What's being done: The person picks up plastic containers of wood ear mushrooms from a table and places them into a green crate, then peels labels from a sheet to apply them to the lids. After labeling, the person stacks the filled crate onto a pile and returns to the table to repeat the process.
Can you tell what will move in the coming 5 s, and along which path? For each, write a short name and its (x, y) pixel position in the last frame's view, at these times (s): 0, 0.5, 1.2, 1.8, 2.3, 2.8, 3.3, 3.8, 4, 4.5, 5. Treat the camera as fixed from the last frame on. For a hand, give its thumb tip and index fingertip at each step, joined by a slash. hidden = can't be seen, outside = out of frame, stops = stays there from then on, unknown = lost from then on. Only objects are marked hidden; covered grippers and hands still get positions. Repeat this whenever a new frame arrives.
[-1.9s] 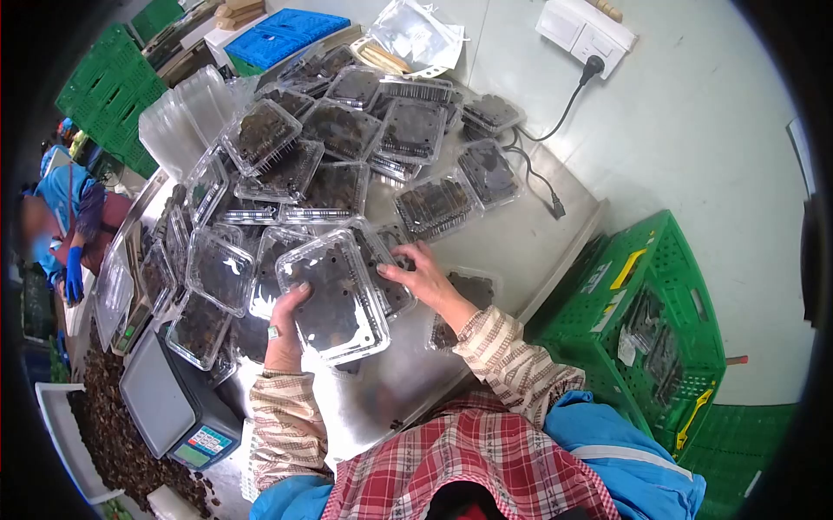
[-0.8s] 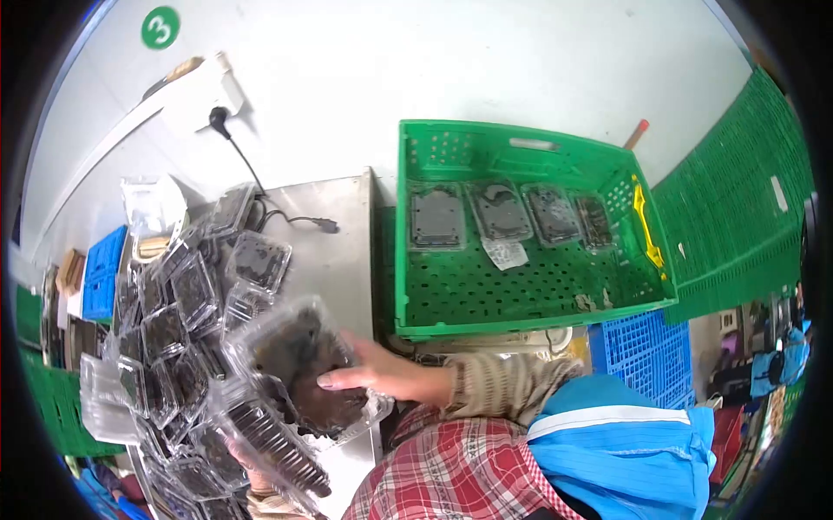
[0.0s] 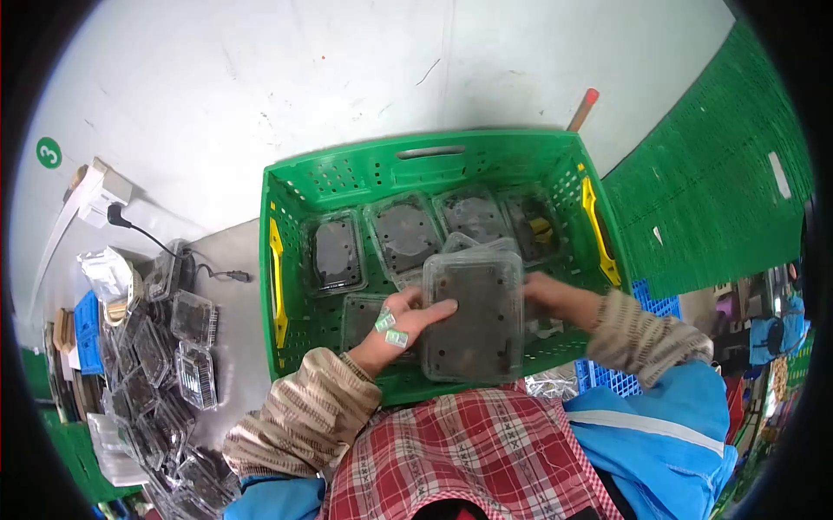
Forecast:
clear mushroom container: (472, 316) (355, 321) (354, 329) (329, 348) stops
clear mushroom container: (367, 321) (367, 321) (417, 310) (397, 329) stops
clear mushroom container: (479, 250) (464, 301) (480, 314) stops
sheet of labels: outside outside outside outside outside outside outside (158, 418) (180, 431) (118, 364) (155, 356)
small green and white label: (396, 338) (313, 336) (327, 335) hidden hidden hidden hidden (239, 410) (333, 318) hidden hidden
left hand: (449, 302)/(447, 300) (339, 318)/(343, 311) (344, 326)/(333, 308) (358, 312)/(345, 293) outside outside outside (144, 443)/(136, 444) (175, 485)/(142, 459) (122, 389)/(123, 398) (133, 373)/(135, 385)
right hand: (507, 298)/(500, 300) (493, 281)/(492, 251) (441, 323)/(455, 315) (485, 287)/(490, 259) (481, 255)/(481, 220) (276, 439)/(250, 433) outside (239, 423)/(244, 418) (332, 320)/(332, 309) (201, 397)/(175, 385) (187, 451)/(166, 443)

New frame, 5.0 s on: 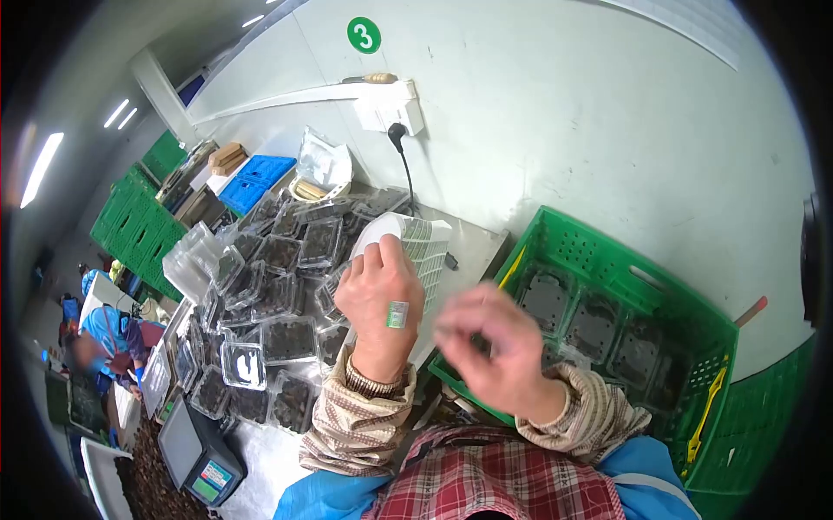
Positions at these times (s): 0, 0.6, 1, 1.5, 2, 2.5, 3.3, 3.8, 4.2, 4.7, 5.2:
sheet of labels: (410, 260) (413, 261) (392, 269) (508, 289) (574, 318) (586, 318) (576, 357) (580, 342) (585, 364) (551, 345) (550, 337)
small green and white label: hidden (425, 343) (560, 375) stops
small green and white label: hidden (444, 316) (574, 354) hidden hidden hidden hidden hidden hidden (604, 405) (604, 405)
left hand: (393, 253)/(392, 263) (404, 258)/(397, 266) (330, 282)/(313, 267) (411, 286)/(399, 257) (463, 306)/(459, 263) (492, 316)/(491, 283) (509, 321)/(515, 312) (530, 316)/(528, 309) (542, 303)/(537, 308) (499, 291)/(500, 296) (494, 294)/(493, 302)
right hand: (433, 345)/(434, 327) (448, 337)/(463, 306) (565, 374)/(576, 354) (605, 403)/(612, 395) (613, 391)/(626, 373) (604, 399)/(612, 375) (588, 341)/(591, 325) (564, 316)/(569, 301) (579, 323)/(580, 314) (649, 434)/(653, 429) (671, 366)/(671, 356)

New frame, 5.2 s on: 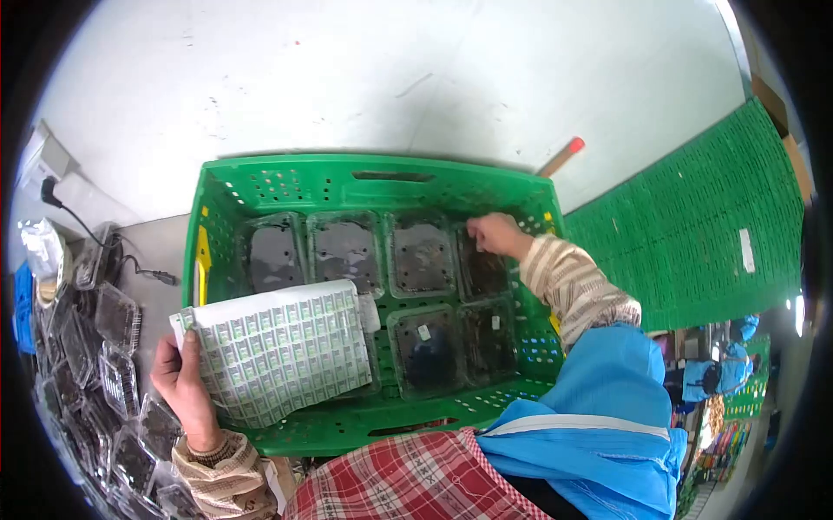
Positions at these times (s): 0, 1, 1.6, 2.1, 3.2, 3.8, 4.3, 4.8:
sheet of labels: (277, 351) (274, 362) (282, 360) (146, 310) (164, 316) stops
clear mushroom container: (117, 316) (117, 316) (117, 316) (117, 316) (92, 301) (140, 412) (161, 423) (178, 440)
clear mushroom container: (118, 380) (118, 380) (118, 380) (118, 380) (118, 395) (165, 439) (187, 450) hidden
clear mushroom container: (187, 508) (187, 508) (187, 508) (187, 508) (187, 508) (161, 517) outside outside
clear mushroom container: hidden hidden hidden outside outside outside outside (193, 517)
left hand: (187, 334)/(195, 342) (213, 340)/(209, 330) (223, 342)/(218, 351) (114, 377)/(117, 371) (114, 416)/(104, 408) (168, 505)/(157, 508) outside outside
right hand: (480, 245)/(474, 234) (315, 231)/(297, 214) (248, 231)/(256, 229) (212, 237)/(217, 235) (87, 302)/(94, 298) (122, 421)/(122, 408) (153, 444)/(162, 434) (170, 467)/(178, 456)

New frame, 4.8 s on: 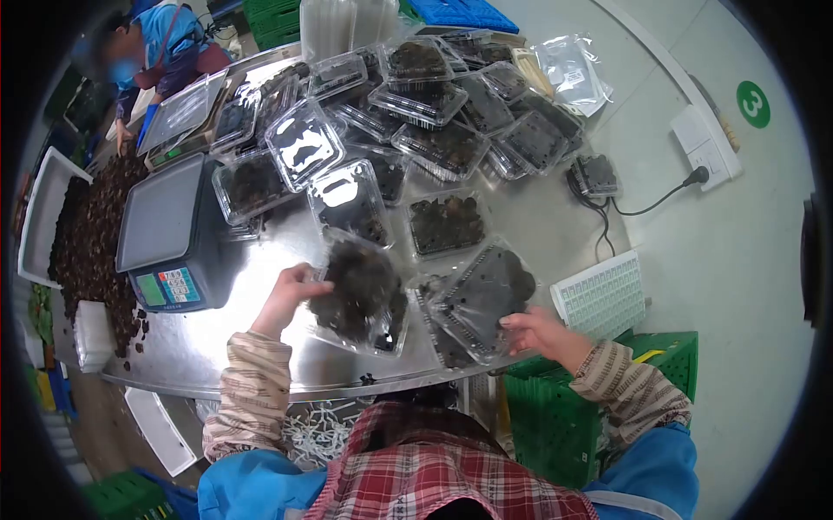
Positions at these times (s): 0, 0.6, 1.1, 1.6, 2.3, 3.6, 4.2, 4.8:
clear mushroom container: (484, 299) (451, 292) (685, 370) (656, 456) (635, 458) stops
clear mushroom container: (449, 331) hidden hidden (622, 479) (619, 492) hidden hidden hidden
clear mushroom container: (383, 325) (388, 356) (562, 417) (632, 431) (645, 416) stops
clear mushroom container: (354, 286) (360, 321) (628, 307) (643, 410) (636, 364) hidden hidden hidden
clear mushroom container: (446, 224) (446, 224) (446, 224) (446, 224) (446, 224) (446, 224) (434, 219) (455, 286)
clear mushroom container: (305, 143) (305, 143) hidden hidden hidden (306, 162) (305, 154) (586, 485)
clear mushroom container: (251, 186) (251, 186) (251, 186) (251, 186) (251, 186) (251, 186) (251, 186) (273, 225)
left hand: (322, 289)/(322, 280) (337, 334)/(343, 320) (615, 339)/(616, 303) (657, 404)/(650, 396) (648, 361)/(651, 344) (313, 189)/(299, 206) (326, 196)/(321, 195) (266, 238)/(251, 233)
right hand: (505, 319)/(499, 318) (490, 315)/(477, 299) (712, 431)/(709, 397) (655, 484)/(653, 483) (628, 502)/(634, 504) (485, 258)/(494, 214) (435, 228)/(453, 190) (467, 273)/(479, 277)

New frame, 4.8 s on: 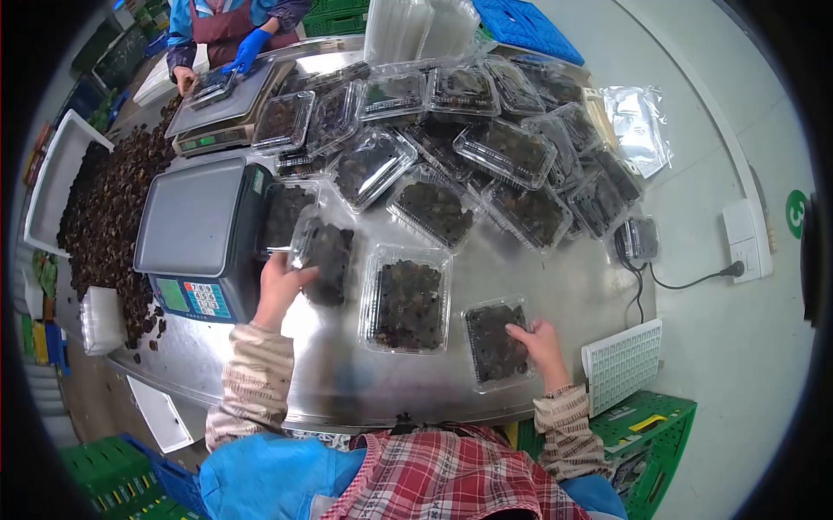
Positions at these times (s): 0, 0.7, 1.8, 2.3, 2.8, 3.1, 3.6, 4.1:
sheet of labels: (622, 365) (622, 365) (622, 365) (622, 365) (622, 365) (622, 365) (622, 365) (674, 425)
clear mushroom container: (498, 342) (483, 337) outside outside outside outside outside outside
clear mushroom container: (323, 261) (348, 303) (609, 459) (607, 471) (597, 450) stops
left hand: (312, 272)/(293, 260) (343, 334)/(357, 313) (635, 480)/(625, 475) (638, 497)/(631, 490) (619, 515)/(632, 504) (601, 370)/(588, 367) (618, 350)/(607, 349) (691, 390)/(693, 384)
right hand: (511, 330)/(520, 333) (506, 333)/(480, 322) outside/(597, 518) outside outside outside (633, 498)/(649, 495) (638, 486)/(651, 482)

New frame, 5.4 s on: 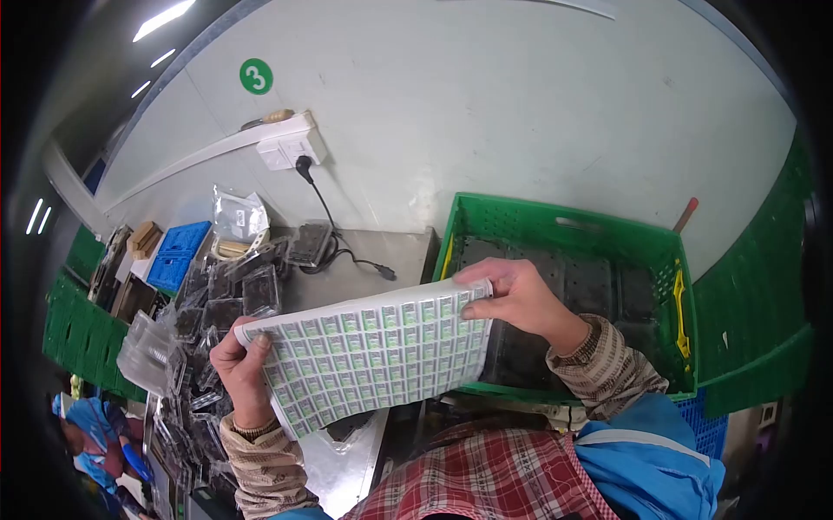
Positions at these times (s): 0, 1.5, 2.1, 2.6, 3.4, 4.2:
sheet of labels: (371, 354) (370, 410) (397, 404) (439, 381) (571, 350) (568, 355)
small green and white label: hidden (483, 310) (526, 329) (525, 328) hidden hidden
left hand: (270, 337)/(270, 326) (275, 388)/(280, 388) (292, 380)/(298, 380) (330, 343)/(336, 343) (563, 306)/(557, 294) (512, 329)/(517, 321)
right hand: (468, 305)/(457, 282) (475, 308)/(475, 307) (524, 330)/(524, 314) (588, 339)/(578, 316) (542, 208)/(511, 217) (599, 274)/(598, 270)

